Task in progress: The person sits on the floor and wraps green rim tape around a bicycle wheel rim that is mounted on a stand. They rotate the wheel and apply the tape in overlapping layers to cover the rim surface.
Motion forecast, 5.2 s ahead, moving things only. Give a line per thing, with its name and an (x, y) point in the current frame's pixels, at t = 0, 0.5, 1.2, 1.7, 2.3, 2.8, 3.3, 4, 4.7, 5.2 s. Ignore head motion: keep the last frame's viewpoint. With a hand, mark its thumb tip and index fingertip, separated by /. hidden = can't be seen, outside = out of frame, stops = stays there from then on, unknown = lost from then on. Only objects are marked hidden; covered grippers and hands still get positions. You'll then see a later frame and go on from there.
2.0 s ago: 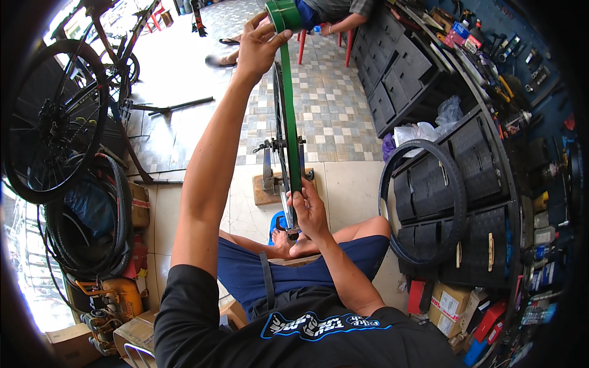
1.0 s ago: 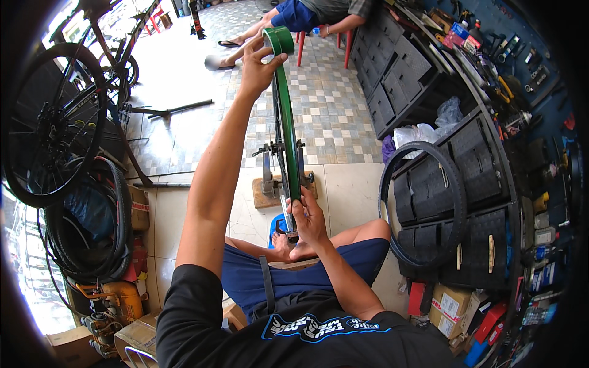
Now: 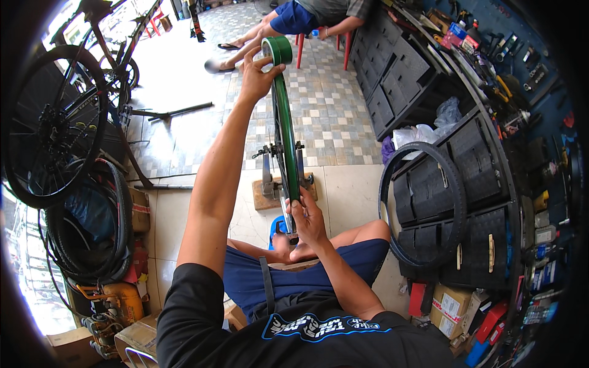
green tape roll: (277, 51) (278, 51) (287, 59) (278, 51) (283, 65) (289, 113) (295, 116) (280, 20) (274, 30) (284, 29)
bicycle wheel rim: (286, 151) (286, 152) (290, 171) (285, 153) (288, 160) (286, 174) (287, 158) (285, 155) stops
left hand: (284, 68)/(276, 59) (285, 68)/(276, 62) (290, 78)/(284, 73) (285, 68)/(278, 66) (288, 91)/(279, 82) (294, 144)/(293, 129) (285, 103)/(300, 109) (286, 33)/(283, 29) (280, 47)/(273, 38) (288, 48)/(277, 37)
right hand: (292, 204)/(293, 187) (292, 203)/(293, 185) (261, 127)/(286, 96) (273, 227)/(292, 188) (315, 211)/(322, 202) (288, 151)/(284, 148) (291, 168)/(284, 168) (293, 204)/(288, 201) stops

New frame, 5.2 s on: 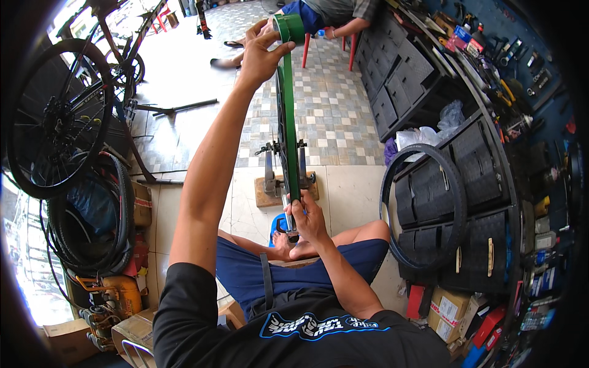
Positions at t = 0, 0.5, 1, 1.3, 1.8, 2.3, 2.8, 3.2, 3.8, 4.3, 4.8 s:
green tape roll: (289, 29) (282, 40) (282, 49) (283, 50) (288, 51) (288, 48) (282, 47) (287, 53) (294, 82) (298, 118) (291, 130)
bicycle wheel rim: (288, 149) (288, 147) (288, 147) (288, 148) (289, 150) (291, 176) (288, 148) (290, 150) (291, 196) (293, 172) (291, 166)
left hand: (293, 47)/(283, 36) (287, 54)/(279, 46) (287, 63)/(281, 55) (287, 65)/(280, 56) (290, 67)/(285, 66) (290, 66)/(285, 64) (287, 61)/(281, 59) (287, 71)/(281, 68) (292, 111)/(290, 100) (293, 151)/(295, 137) (295, 155)/(293, 139)
right hand: (293, 200)/(290, 198) (293, 202)/(289, 196) (293, 203)/(289, 197) (292, 203)/(289, 197) (296, 198)/(302, 181) (262, 144)/(293, 105) (281, 255)/(294, 219) (297, 232)/(308, 215) (265, 172)/(292, 132) (295, 160)/(298, 147) (291, 167)/(292, 154)

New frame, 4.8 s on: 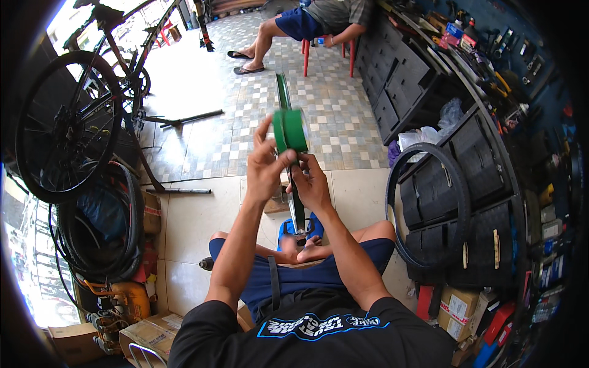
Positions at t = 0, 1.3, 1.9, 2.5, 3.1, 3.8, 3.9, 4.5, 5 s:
green tape roll: (290, 132) (296, 95) (300, 98) (296, 86) (298, 86) (291, 71) (292, 71) (296, 83) (294, 83)
bicycle wheel rim: (294, 167) (292, 160) (291, 163) (290, 153) (290, 157) (292, 155) (292, 154) (289, 157) (291, 152)
left hand: (294, 154)/(293, 140) (295, 123)/(291, 112) (294, 124)/(292, 114) (295, 110)/(292, 102) (296, 110)/(293, 101) (293, 92)/(290, 84) (294, 92)/(291, 85) (296, 106)/(293, 98) (296, 107)/(292, 99)
right hand: (293, 168)/(293, 157) (295, 170)/(296, 160) (279, 171)/(296, 141) (277, 199)/(296, 161) (266, 156)/(292, 122) (280, 224)/(297, 188) (279, 224)/(298, 188) (264, 152)/(292, 119) (270, 194)/(296, 157)

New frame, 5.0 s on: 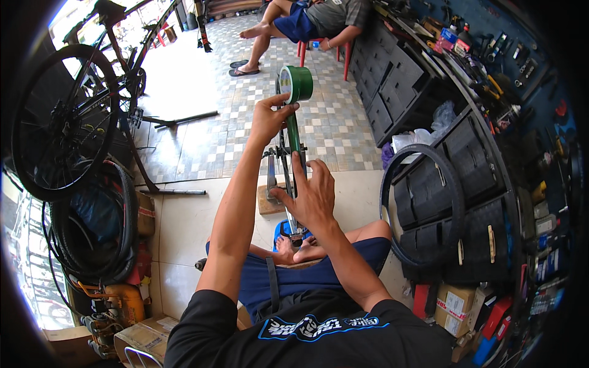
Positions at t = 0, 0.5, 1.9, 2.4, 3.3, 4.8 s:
green tape roll: (295, 84) (295, 85) (296, 86) (300, 100) (306, 142) (289, 54)
bicycle wheel rim: (292, 151) (290, 154) (293, 156) (293, 160) (289, 138) (291, 148)
left hand: (297, 107)/(292, 99) (298, 108)/(292, 99) (298, 109)/(292, 100) (298, 123)/(293, 113) (304, 154)/(306, 140) (296, 66)/(292, 60)
right hand: (272, 191)/(297, 156) (267, 164)/(293, 129) (281, 226)/(299, 190) (305, 164)/(316, 144) (296, 166)/(290, 168) (298, 191)/(294, 192)

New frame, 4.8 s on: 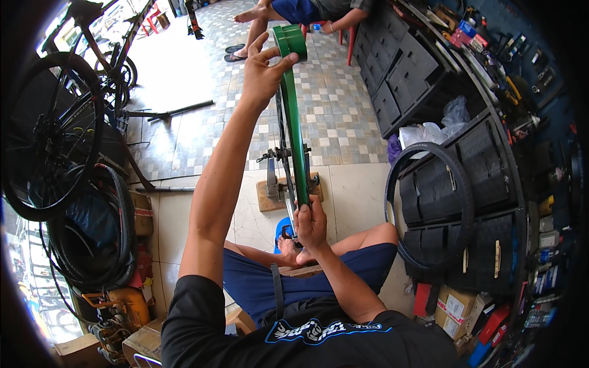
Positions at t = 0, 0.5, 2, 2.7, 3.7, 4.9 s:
green tape roll: (290, 43) (285, 51) (284, 53) (291, 61) (297, 93) (291, 22)
bicycle wheel rim: (294, 155) (292, 155) (293, 156) (297, 189) (299, 170) (292, 159)
left hand: (298, 58)/(293, 51) (295, 65)/(288, 57) (293, 74)/(284, 71) (300, 84)/(291, 78) (305, 123)/(296, 109) (295, 19)/(300, 18)
right hand: (302, 205)/(298, 204) (300, 208)/(297, 204) (299, 207)/(295, 203) (268, 156)/(296, 115) (308, 163)/(316, 142) (302, 201)/(301, 185)

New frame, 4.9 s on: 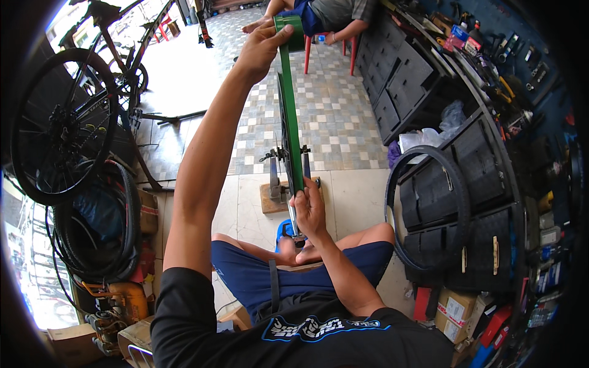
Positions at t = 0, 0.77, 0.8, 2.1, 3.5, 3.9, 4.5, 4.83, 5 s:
green tape roll: (289, 33) (285, 43) (285, 44) (284, 56) (278, 57) (281, 58) (283, 62) (285, 62) (285, 69)
left hand: (292, 30)/(297, 29) (291, 50)/(286, 48) (293, 51)/(287, 49) (294, 67)/(289, 61) (286, 69)/(282, 72) (290, 71)/(286, 74) (294, 77)/(290, 78) (296, 78)/(291, 78) (296, 90)/(287, 85)
right hand: (298, 193)/(298, 179) (298, 204)/(297, 191) (298, 205)/(297, 192) (299, 205)/(298, 192) (297, 202)/(298, 186) (282, 198)/(296, 167) (270, 167)/(293, 128) (293, 248)/(303, 228) (303, 217)/(312, 209)

